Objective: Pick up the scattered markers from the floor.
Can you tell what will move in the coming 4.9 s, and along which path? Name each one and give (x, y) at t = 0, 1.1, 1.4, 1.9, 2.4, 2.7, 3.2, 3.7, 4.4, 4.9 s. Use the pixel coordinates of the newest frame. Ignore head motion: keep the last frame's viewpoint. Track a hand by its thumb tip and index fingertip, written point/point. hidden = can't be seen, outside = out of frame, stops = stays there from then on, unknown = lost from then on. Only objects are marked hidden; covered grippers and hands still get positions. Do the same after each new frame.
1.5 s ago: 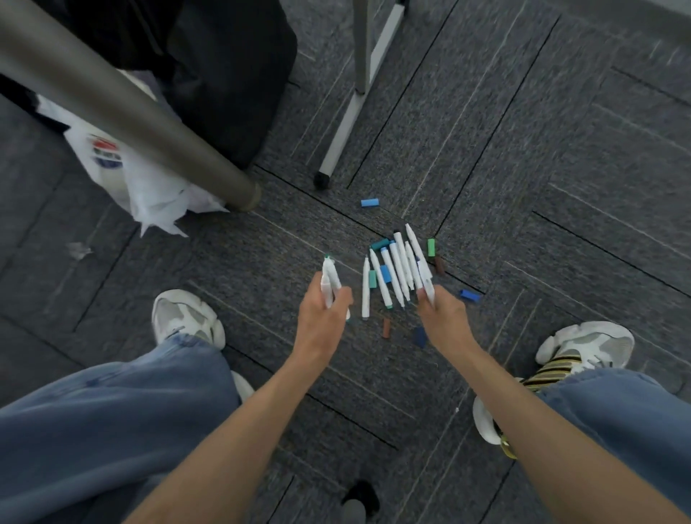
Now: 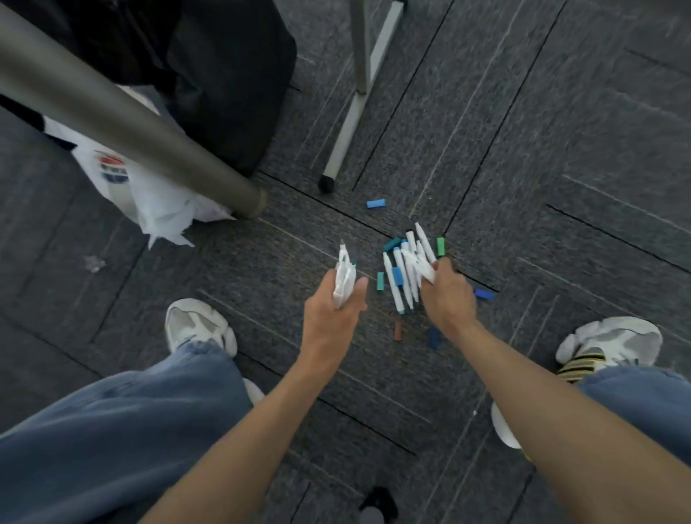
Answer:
bunch of white markers: (344, 277) (382, 276) (390, 276) (352, 275) (340, 286) (381, 280) (405, 270) (395, 271) (335, 282) (382, 271)
bunch of white markers: (424, 268) (484, 281) (467, 282) (420, 254) (417, 255) (457, 268) (489, 295) (457, 284) (399, 255) (458, 261)
white marker with blue end: hidden (410, 272) (410, 272) (410, 272) (410, 272) (410, 272) (410, 272) (410, 272) (404, 253) hidden
white marker with light blue end: hidden (400, 277) (400, 277) (400, 277) (400, 277) (400, 277) (402, 258) (396, 280) (342, 274) hidden
left hand: (362, 279)/(359, 293) (387, 289)/(366, 291) (392, 287)/(373, 282) (366, 281)/(361, 279) (356, 290)/(354, 309) (399, 286)/(390, 293) (408, 282)/(389, 286) (407, 284)/(398, 301) (349, 282)/(343, 300) (392, 278)/(391, 288)
right hand: (424, 277)/(434, 276) (467, 279)/(475, 307) (452, 283)/(460, 307) (415, 264)/(417, 272) (415, 269)/(420, 268) (428, 278)/(442, 292) (466, 291)/(464, 314) (443, 295)/(446, 303) (391, 263)/(402, 271) (446, 267)/(456, 265)

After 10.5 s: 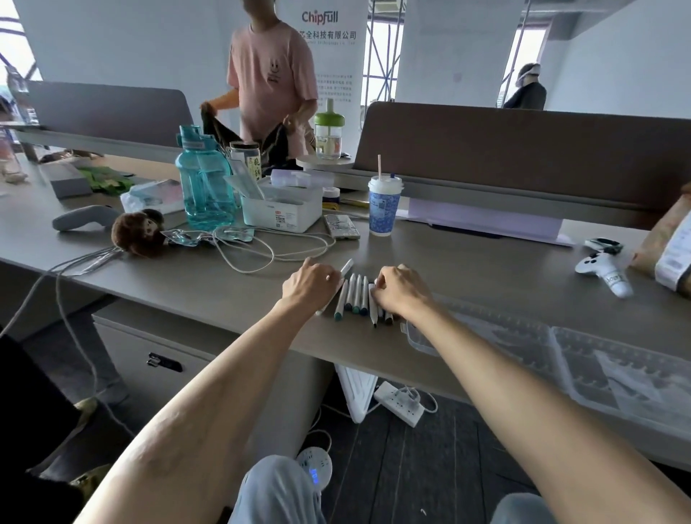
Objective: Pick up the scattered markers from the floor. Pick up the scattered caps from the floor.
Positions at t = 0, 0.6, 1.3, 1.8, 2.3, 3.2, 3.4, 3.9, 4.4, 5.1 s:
bunch of white markers: (343, 293) (343, 307) (343, 307) hidden hidden hidden hidden hidden hidden hidden
left hand: (337, 269)/(335, 277) (335, 289)/(330, 282) outside/(678, 343) outside outside outside outside outside outside outside
right hand: (375, 285)/(380, 284) (398, 288)/(402, 285) outside unknown

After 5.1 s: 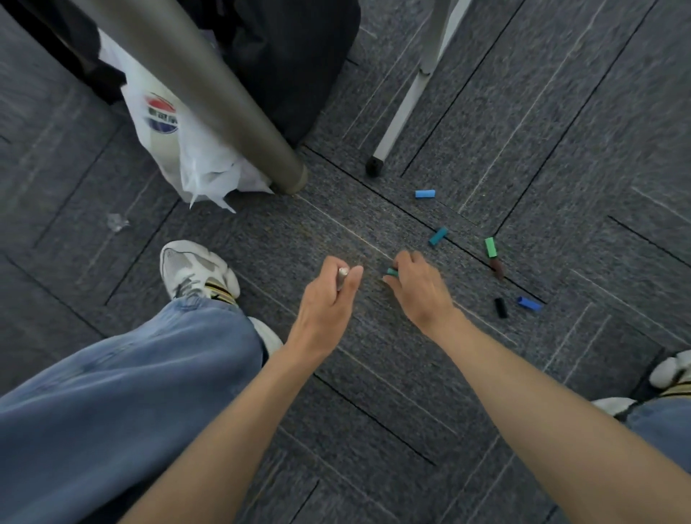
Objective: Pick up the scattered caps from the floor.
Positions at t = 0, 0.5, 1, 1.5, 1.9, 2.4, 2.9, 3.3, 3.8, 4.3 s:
bright green cap: (491, 247) (491, 247) (491, 247) (491, 247) (491, 247) (496, 241) (484, 292) (487, 307) (506, 299) (492, 288)
dark teal cap: (438, 237) (438, 237) (446, 235) (438, 270) hidden hidden hidden hidden hidden hidden
mint green cap: (392, 272) (482, 284) (535, 295) (503, 272) hidden hidden hidden hidden hidden hidden
royal blue cap: (529, 304) (529, 304) (529, 304) (529, 304) (529, 304) (529, 304) (529, 304) (582, 289) (600, 334) hidden
black cap: (501, 308) (501, 308) (501, 308) (501, 308) (501, 308) (501, 308) (501, 308) (501, 308) (499, 294) (496, 274)
left hand: (358, 267)/(352, 283) (408, 247)/(395, 251) (452, 239)/(427, 218) (451, 269)/(441, 283) (470, 258)/(457, 274) (496, 243)/(472, 243) (498, 283)/(478, 310) (498, 301)/(468, 319) (507, 301)/(486, 309) (501, 276)/(488, 304)
right hand: (387, 274)/(399, 266) (466, 271)/(462, 281) (513, 278)/(522, 291) (492, 265)/(505, 272) (543, 264)/(566, 300) (559, 307)/(553, 322) (527, 306)/(541, 302) (567, 282)/(575, 311) (586, 327)/(598, 356) (475, 333)/(489, 342)

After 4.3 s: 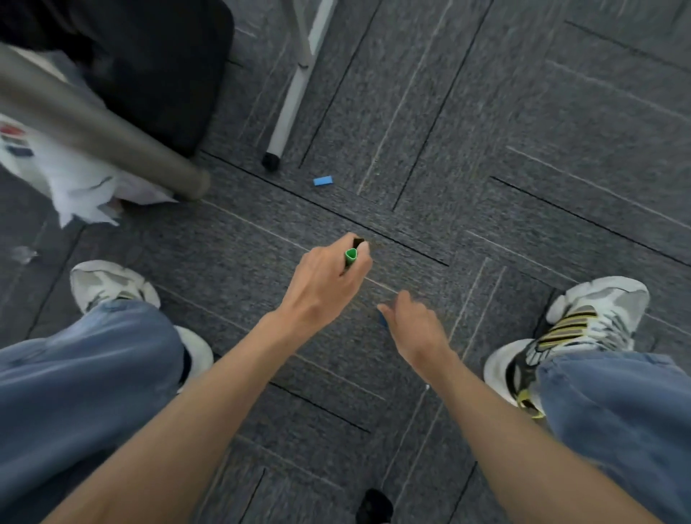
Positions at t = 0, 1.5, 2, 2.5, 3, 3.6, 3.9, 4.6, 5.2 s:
light blue cap: (323, 180) (347, 200) outside hidden hidden hidden hidden hidden hidden
bright green cap: (351, 256) (343, 208) outside hidden hidden hidden hidden hidden hidden
royal blue cap: hidden (409, 238) (122, 169) hidden hidden hidden hidden hidden hidden
navy cap: (383, 320) (411, 249) hidden hidden hidden hidden hidden hidden hidden
left hand: (362, 245)/(352, 272) (354, 208)/(344, 215) outside unknown
right hand: (382, 303)/(398, 310) (390, 231)/(398, 242) outside/(62, 191) unknown

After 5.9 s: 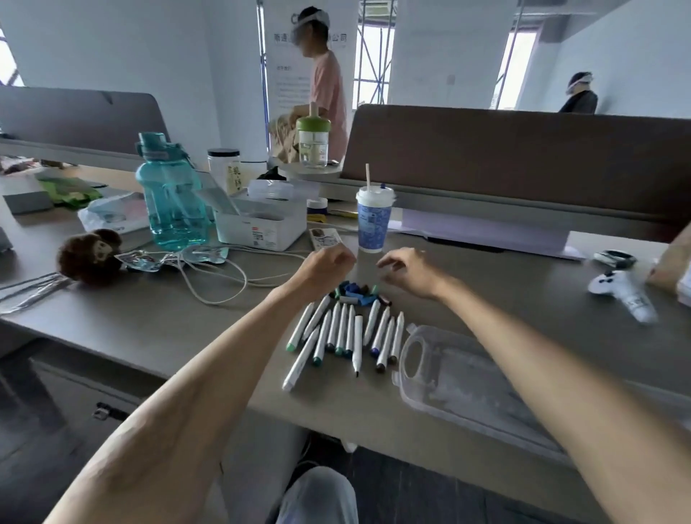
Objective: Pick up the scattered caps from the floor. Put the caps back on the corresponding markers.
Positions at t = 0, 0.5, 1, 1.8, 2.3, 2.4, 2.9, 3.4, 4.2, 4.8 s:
left hand: (351, 259)/(353, 263) (665, 323)/(649, 305) outside outside outside outside outside outside outside outside
right hand: (383, 280)/(382, 267) outside outside outside outside outside outside outside outside outside

